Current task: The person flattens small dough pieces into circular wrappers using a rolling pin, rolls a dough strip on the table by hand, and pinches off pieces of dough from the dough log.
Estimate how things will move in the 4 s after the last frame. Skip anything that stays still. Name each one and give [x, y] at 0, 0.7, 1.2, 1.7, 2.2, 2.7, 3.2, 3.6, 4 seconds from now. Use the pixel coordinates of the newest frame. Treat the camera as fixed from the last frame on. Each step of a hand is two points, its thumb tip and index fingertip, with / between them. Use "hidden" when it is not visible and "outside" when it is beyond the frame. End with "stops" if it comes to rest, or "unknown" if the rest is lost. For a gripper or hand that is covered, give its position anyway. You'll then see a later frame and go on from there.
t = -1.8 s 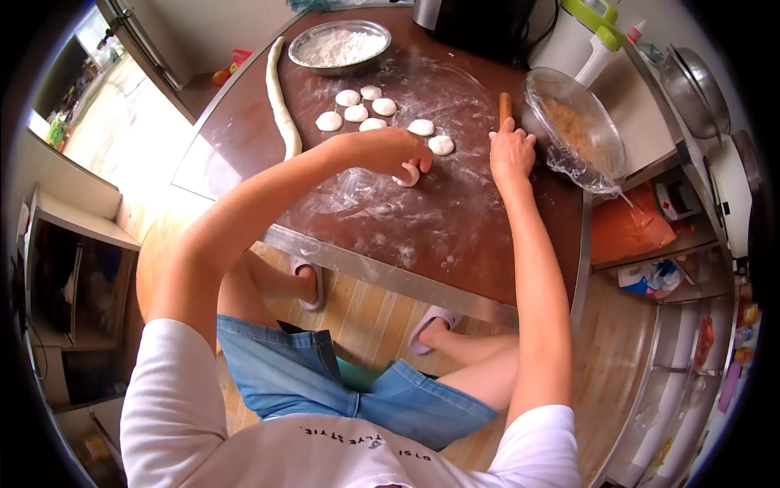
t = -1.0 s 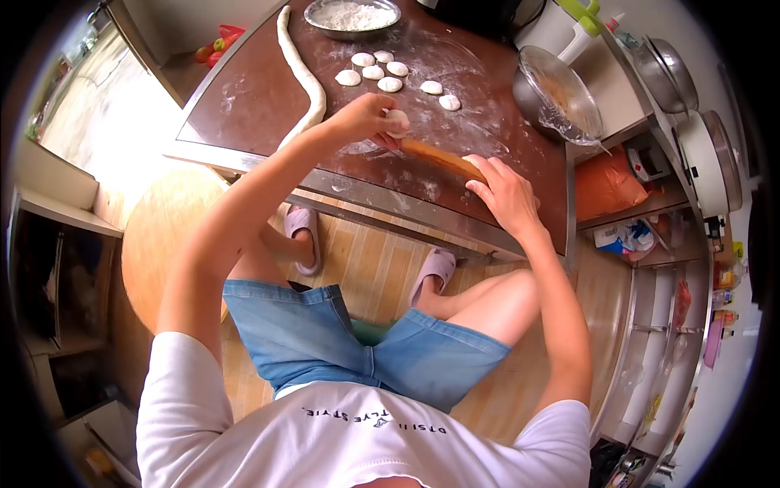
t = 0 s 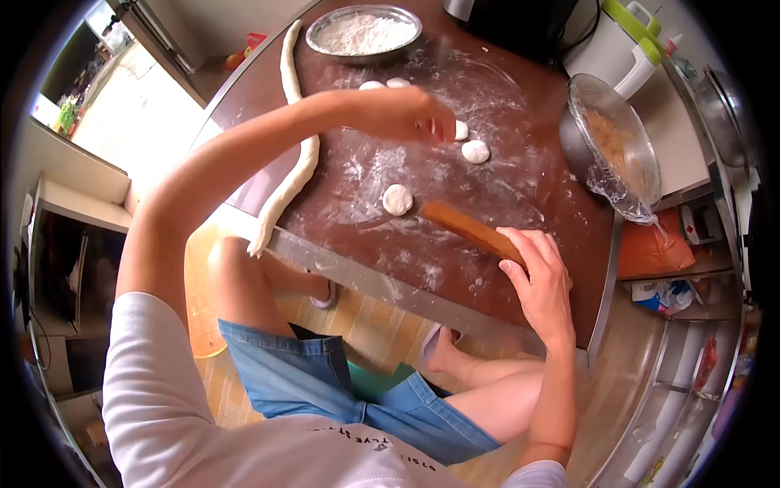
wooden rolling pin: [490, 239] [467, 237] [461, 245] [468, 224] [465, 222] [467, 207] [463, 253] stops
small round dough piece: [397, 200] [413, 205] [412, 204] [414, 196] [414, 198] [410, 201] [419, 183] [427, 166] hidden
left hand: [437, 144]/[448, 139] [417, 197]/[422, 192] [416, 194]/[419, 189] [426, 190]/[424, 178] [419, 194]/[422, 184] [423, 185]/[429, 180] [419, 118]/[420, 111] [414, 160]/[422, 155] [432, 138]/[434, 136]
right hand: [505, 261]/[507, 228] [457, 195]/[482, 164] [448, 210]/[477, 179] [458, 174]/[488, 149] [453, 177]/[481, 149] [456, 153]/[485, 129] [448, 238]/[480, 204] [447, 229]/[477, 199] [438, 241]/[466, 205]

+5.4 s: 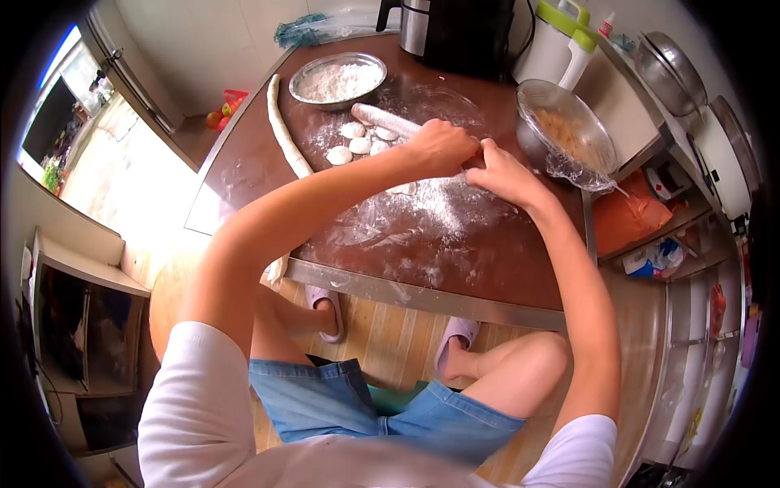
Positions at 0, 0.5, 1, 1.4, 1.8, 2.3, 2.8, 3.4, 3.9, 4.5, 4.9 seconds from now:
wooden rolling pin: [420, 133] [473, 141] [469, 173] [518, 174] [494, 211] [468, 238] [460, 242] [463, 219] [464, 207] [461, 239] [462, 232]
small round dough piece: [399, 187] [399, 187] [399, 187] [399, 187] [395, 190] [408, 220] [409, 215] [406, 208] [404, 199] [403, 206] [401, 206]
left hand: [462, 161]/[464, 149] [485, 173]/[475, 149] [363, 47]/[375, 53] [442, 175]/[447, 143] [396, 192]/[397, 176] [424, 212]/[430, 205] [419, 202]/[422, 199] [418, 202]/[423, 192] [422, 197]/[423, 186] [416, 198]/[421, 193] [416, 200]/[422, 192]
right hand: [474, 170]/[479, 158] [485, 158]/[501, 131] [486, 207]/[502, 203] [525, 216]/[520, 215] [498, 231]/[502, 207] [447, 236]/[453, 205] [443, 233]/[453, 209] [442, 188]/[457, 165] [443, 175]/[461, 154] [441, 221]/[458, 194] [439, 218]/[455, 192]

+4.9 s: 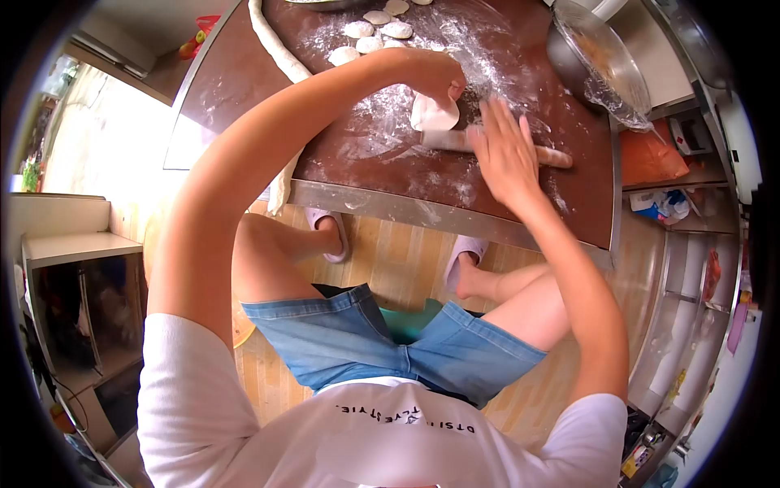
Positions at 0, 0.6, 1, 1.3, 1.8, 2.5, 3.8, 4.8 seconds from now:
wooden rolling pin: [497, 146] [494, 115] [495, 121] [498, 151] [494, 133] [493, 142] [493, 131] [495, 145]
right hand: [472, 129]/[489, 102] [470, 72]/[489, 51] [473, 83]/[489, 62] [477, 137]/[491, 110] [471, 105]/[486, 84] [475, 128]/[489, 102] [474, 108]/[487, 88] [480, 137]/[493, 113]

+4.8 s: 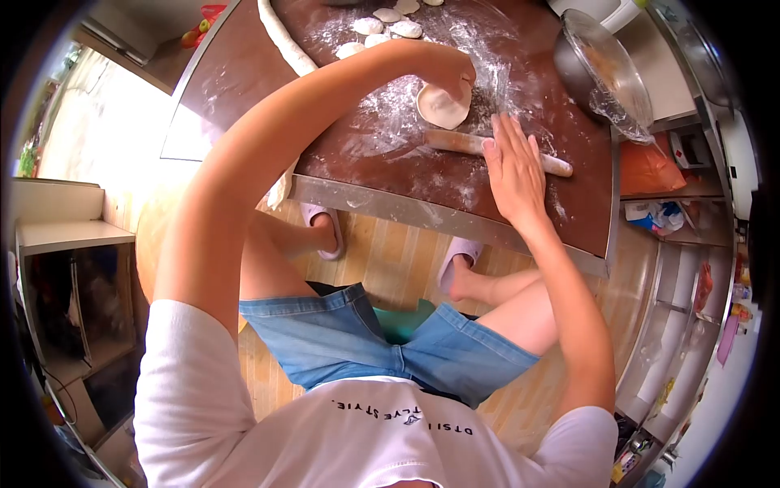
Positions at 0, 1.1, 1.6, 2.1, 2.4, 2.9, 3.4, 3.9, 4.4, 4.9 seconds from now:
wooden rolling pin: [500, 150] [500, 115] [502, 125] [500, 147] [499, 120] [499, 129] [498, 143] [498, 145] [498, 137] [500, 146]
right hand: [486, 141]/[499, 118] [490, 80]/[504, 67] [487, 102]/[502, 84] [488, 137]/[503, 117] [484, 89]/[498, 76] [485, 103]/[501, 86] [484, 132]/[500, 112] [487, 137]/[501, 116] [484, 118]/[500, 99] [485, 141]/[503, 117]

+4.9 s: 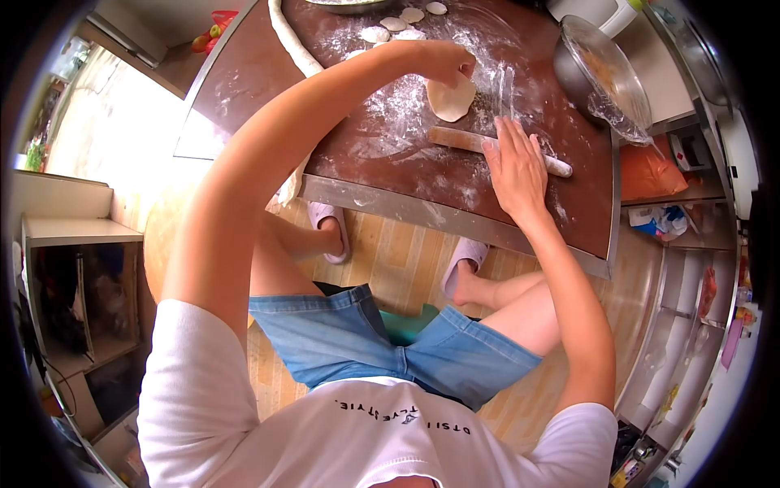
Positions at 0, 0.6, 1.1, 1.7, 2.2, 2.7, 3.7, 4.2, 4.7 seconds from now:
wooden rolling pin: [501, 149] [501, 131] [500, 141] [500, 140] [500, 144] [500, 134] [497, 115] [502, 173] [508, 173]
small round dough piece: [451, 98] [448, 104] [447, 102] [445, 105] [441, 103] [442, 105] [441, 96] [456, 114] [526, 70]
small round dough piece: [436, 7] [436, 7] [436, 7] [436, 7] [436, 7] [436, 7] [436, 7] [436, 7] [445, 33]
left hand: [453, 93]/[462, 81] [460, 96]/[466, 91] [452, 93]/[464, 88] [454, 98]/[465, 92] [449, 96]/[459, 89] [449, 100]/[467, 91] [465, 101]/[463, 89] [471, 98]/[466, 94] [465, 9]/[461, 7]
right hand: [486, 144]/[503, 121] [485, 104]/[500, 89] [487, 125]/[501, 105] [487, 118]/[502, 99] [485, 125]/[502, 107] [487, 105]/[503, 91] [484, 76]/[502, 65] [507, 184]/[508, 161] [507, 185]/[509, 162]

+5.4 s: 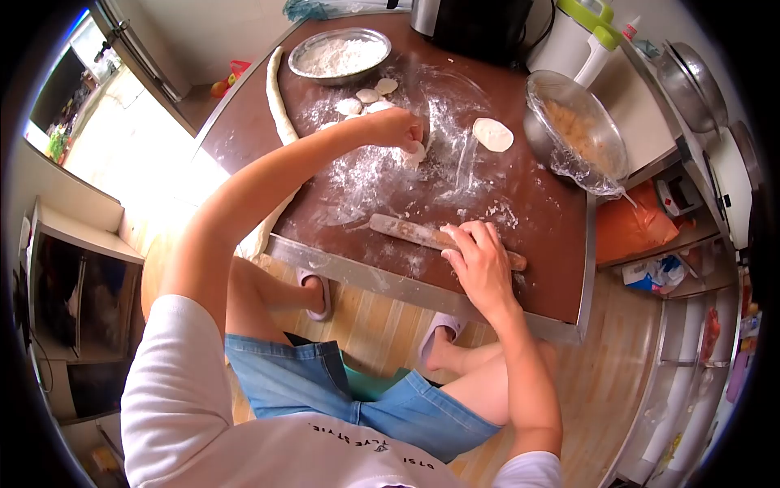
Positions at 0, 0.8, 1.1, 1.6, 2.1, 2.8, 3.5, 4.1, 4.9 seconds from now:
wooden rolling pin: [447, 242] [445, 241] [446, 243] [441, 241] [451, 243] [460, 217] [454, 232] [457, 213] [456, 239]
small round dough piece: [413, 152] [425, 102] [440, 185] [451, 83] [407, 211] [401, 200] [400, 200] [398, 190] [403, 198]
left hand: [415, 150]/[412, 141] [425, 107]/[426, 97] [436, 185]/[443, 177] [451, 80]/[450, 77] [418, 210]/[421, 200] [410, 193]/[415, 182] [410, 188]/[411, 183] [411, 181]/[410, 179] [408, 188]/[407, 179]
right hand: [448, 253]/[449, 229] [447, 252]/[449, 228] [445, 257]/[446, 232] [442, 254]/[443, 230] [431, 243]/[443, 206] [442, 178]/[461, 155] [440, 209]/[460, 184] [442, 173]/[462, 152] [445, 228]/[465, 201]

